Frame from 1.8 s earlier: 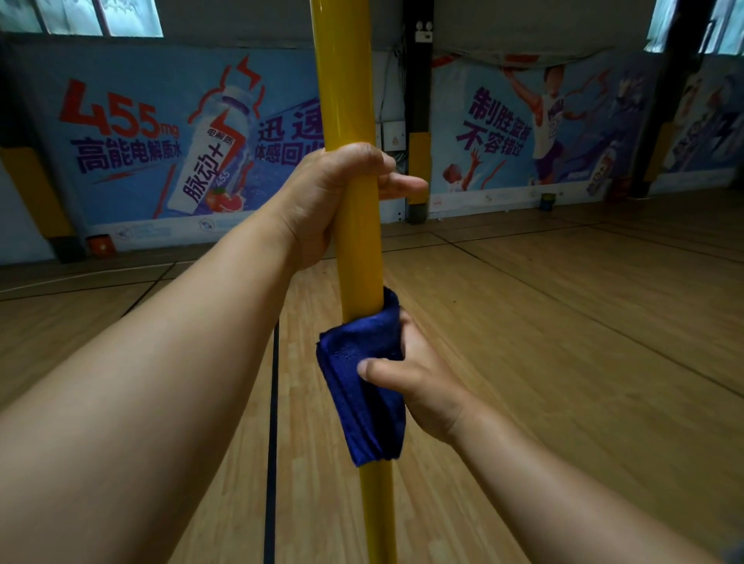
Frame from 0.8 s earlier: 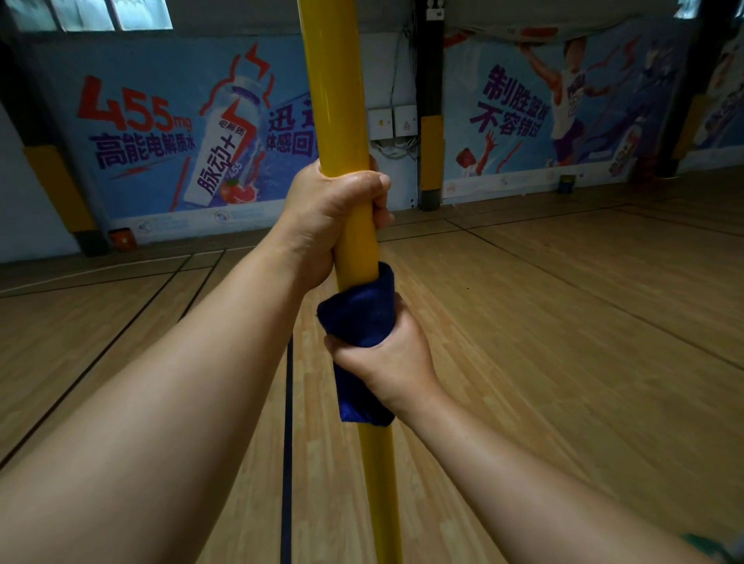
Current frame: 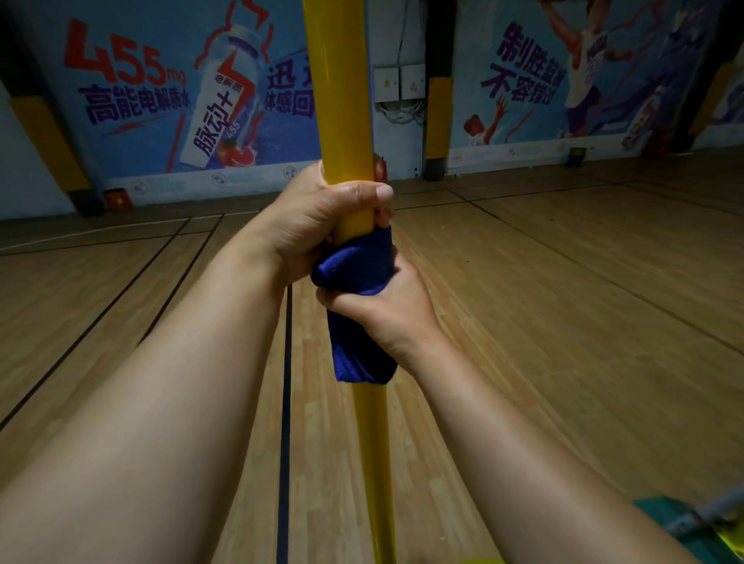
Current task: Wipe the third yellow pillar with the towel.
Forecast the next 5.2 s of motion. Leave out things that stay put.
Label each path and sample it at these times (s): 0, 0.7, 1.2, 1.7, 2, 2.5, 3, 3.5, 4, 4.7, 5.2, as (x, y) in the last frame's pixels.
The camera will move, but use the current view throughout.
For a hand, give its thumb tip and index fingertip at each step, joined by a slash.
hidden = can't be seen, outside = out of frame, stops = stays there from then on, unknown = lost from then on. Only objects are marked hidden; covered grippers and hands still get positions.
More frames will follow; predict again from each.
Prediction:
blue towel: (356, 291) (365, 334) (364, 313) (369, 363) (365, 323) (366, 362) (365, 341) (367, 369) (369, 357) (367, 387) (370, 361)
left hand: (390, 198)/(382, 179) (397, 197)/(385, 174) (397, 200)/(384, 178) (404, 233)/(385, 211) (399, 241)/(385, 221) (397, 239)/(383, 221) (398, 243)/(383, 222) (398, 239)/(384, 221) (400, 267)/(382, 250) (399, 266)/(377, 243) (402, 270)/(378, 249)
right hand: (321, 300)/(348, 257) (336, 343)/(353, 303) (332, 322)/(355, 281) (337, 368)/(355, 332) (333, 334)/(352, 294) (335, 367)/(358, 326) (335, 350)/(361, 307) (334, 375)/(361, 332) (335, 363)/(365, 320) (336, 395)/(363, 353) (332, 370)/(368, 321)

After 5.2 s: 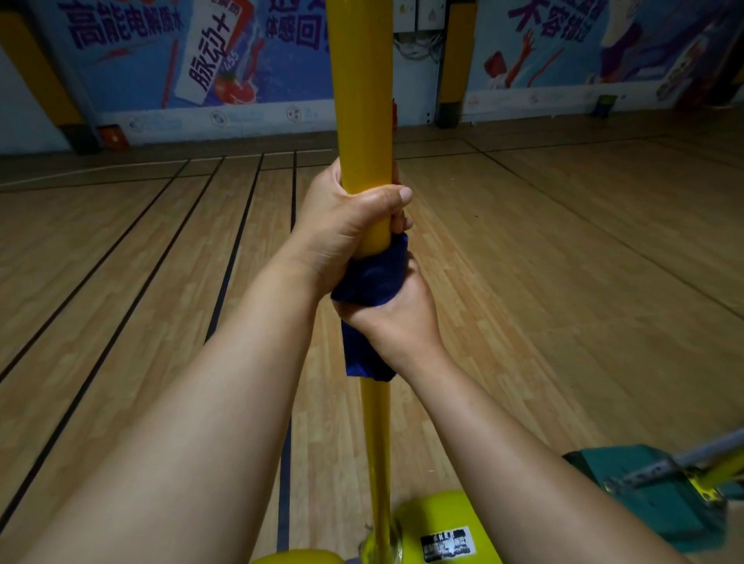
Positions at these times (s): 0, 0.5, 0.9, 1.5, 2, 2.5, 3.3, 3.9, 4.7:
blue towel: (371, 298) (373, 341) (373, 319) (371, 356) (372, 320) (373, 360) (375, 348) (373, 379) (373, 392)
left hand: (409, 198)/(384, 175) (408, 198)/(387, 179) (409, 235)/(390, 218) (408, 234)/(390, 214) (409, 237)/(390, 218) (412, 249)/(392, 232) (415, 274)/(393, 256) (411, 272)/(390, 252) (410, 302)/(390, 283)
right hand: (331, 305)/(370, 257) (340, 349)/(363, 309) (335, 331)/(365, 285) (346, 366)/(366, 325) (337, 326)/(367, 282) (349, 370)/(370, 331) (341, 357)/(369, 310) (345, 390)/(367, 344) (357, 405)/(366, 362)

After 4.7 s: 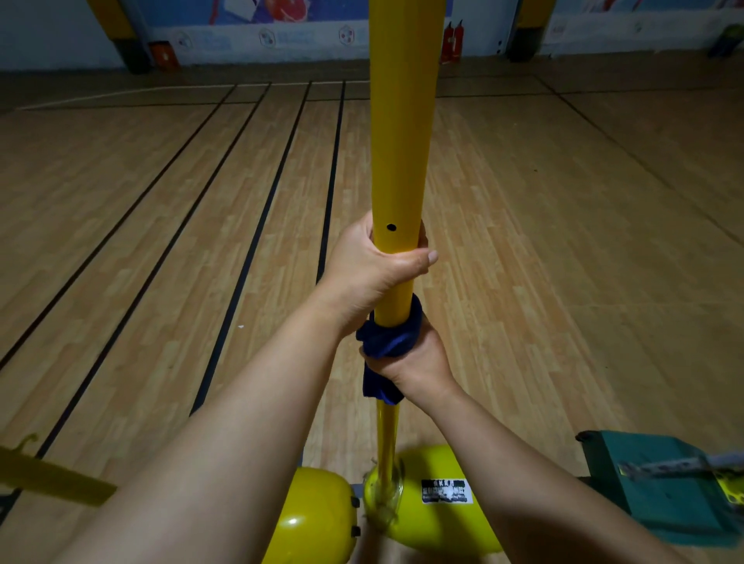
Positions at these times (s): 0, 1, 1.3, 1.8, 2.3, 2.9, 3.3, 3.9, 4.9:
blue towel: (387, 348) (389, 342) (387, 365) (388, 360) (391, 348) (385, 376) (390, 367) (385, 389) (388, 391)
left hand: (437, 257)/(417, 232) (436, 273)/(418, 249) (435, 269)/(418, 246) (436, 273)/(420, 249) (434, 288)/(415, 275) (424, 313)/(410, 297) (427, 323)/(413, 309) (423, 317)/(407, 299) (422, 330)/(412, 317)
right hand: (369, 358)/(384, 315) (358, 346)/(384, 295) (368, 370)/(381, 334) (360, 362)/(385, 323) (355, 352)/(380, 304) (365, 389)/(374, 352) (357, 372)/(380, 324) (370, 401)/(375, 367) (373, 406)/(379, 365)

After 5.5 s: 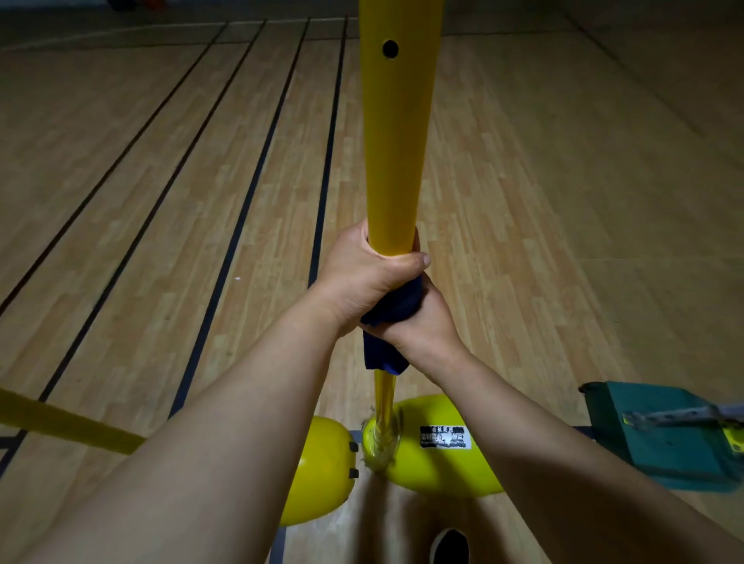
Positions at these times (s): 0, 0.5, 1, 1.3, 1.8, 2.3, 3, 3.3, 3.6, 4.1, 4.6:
blue towel: (389, 315) (386, 337) (389, 313) (386, 307) (390, 297) (386, 319) (388, 322) (383, 328) (385, 331) (384, 323) (382, 349)
left hand: (427, 262)/(408, 250) (427, 266)/(415, 244) (429, 263)/(407, 243) (427, 255)/(409, 234) (429, 237)/(409, 219) (424, 230)/(407, 218) (427, 255)/(403, 216) (419, 253)/(402, 225) (420, 253)/(403, 235) (420, 258)/(404, 226) (417, 270)/(407, 254)
right hand: (357, 322)/(380, 273) (366, 345)/(382, 314) (357, 305)/(377, 269) (353, 309)/(376, 271) (357, 303)/(379, 261) (359, 318)/(371, 295) (357, 312)/(376, 285) (359, 321)/(371, 303) (359, 320)/(373, 300) (359, 314)/(373, 293) (361, 342)/(372, 325)

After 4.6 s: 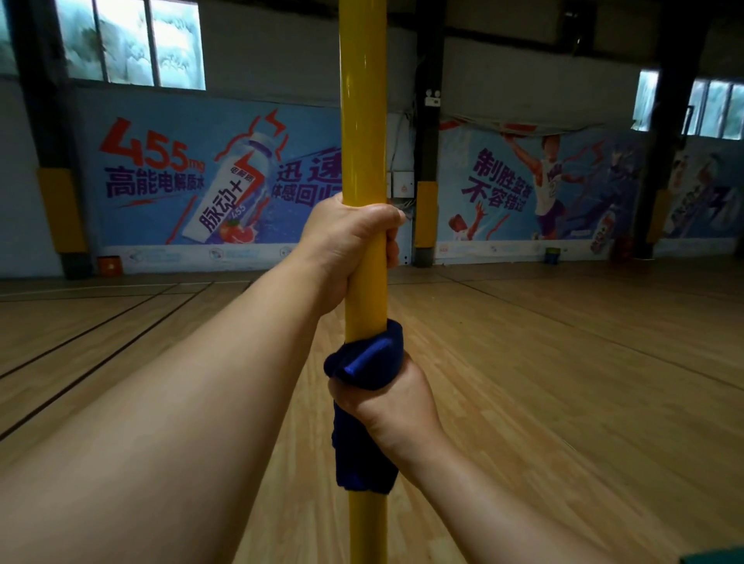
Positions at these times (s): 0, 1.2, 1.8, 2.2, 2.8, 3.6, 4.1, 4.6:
blue towel: (365, 401) (365, 426) (365, 376) (366, 426) (367, 461) (367, 481) (366, 437) (367, 504)
left hand: (401, 219)/(386, 213) (401, 246)/(389, 243) (401, 252)/(389, 244) (404, 280)/(392, 275) (406, 300)/(389, 288) (408, 302)/(392, 288) (405, 303)/(389, 289) (408, 318)/(394, 310)
right hand: (329, 391)/(345, 360) (327, 417)/(352, 378) (330, 363)/(350, 331) (333, 421)/(354, 388) (327, 452)/(361, 406) (329, 481)/(359, 437) (327, 435)/(358, 391) (330, 506)/(359, 460)

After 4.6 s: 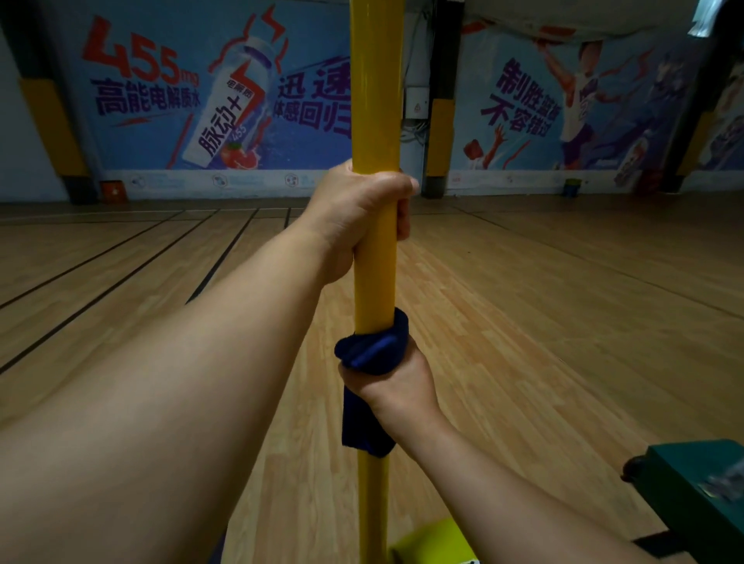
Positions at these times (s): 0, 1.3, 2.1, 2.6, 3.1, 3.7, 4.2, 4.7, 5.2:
blue towel: (371, 372) (373, 365) (373, 361) (369, 392) (371, 374) (370, 408) (369, 410) (369, 422) (370, 413)
left hand: (417, 189)/(402, 183) (411, 207)/(395, 197) (413, 223)/(406, 223) (401, 238)/(393, 236) (403, 274)/(395, 274) (400, 307)/(392, 304) stops
right hand: (337, 372)/(363, 337) (339, 362)/(364, 326) (345, 357)/(363, 324) (343, 392)/(350, 357) (342, 375)/(358, 330) (341, 410)/(356, 367) (342, 412)/(354, 376) (341, 428)/(356, 386) (342, 420)/(357, 380)

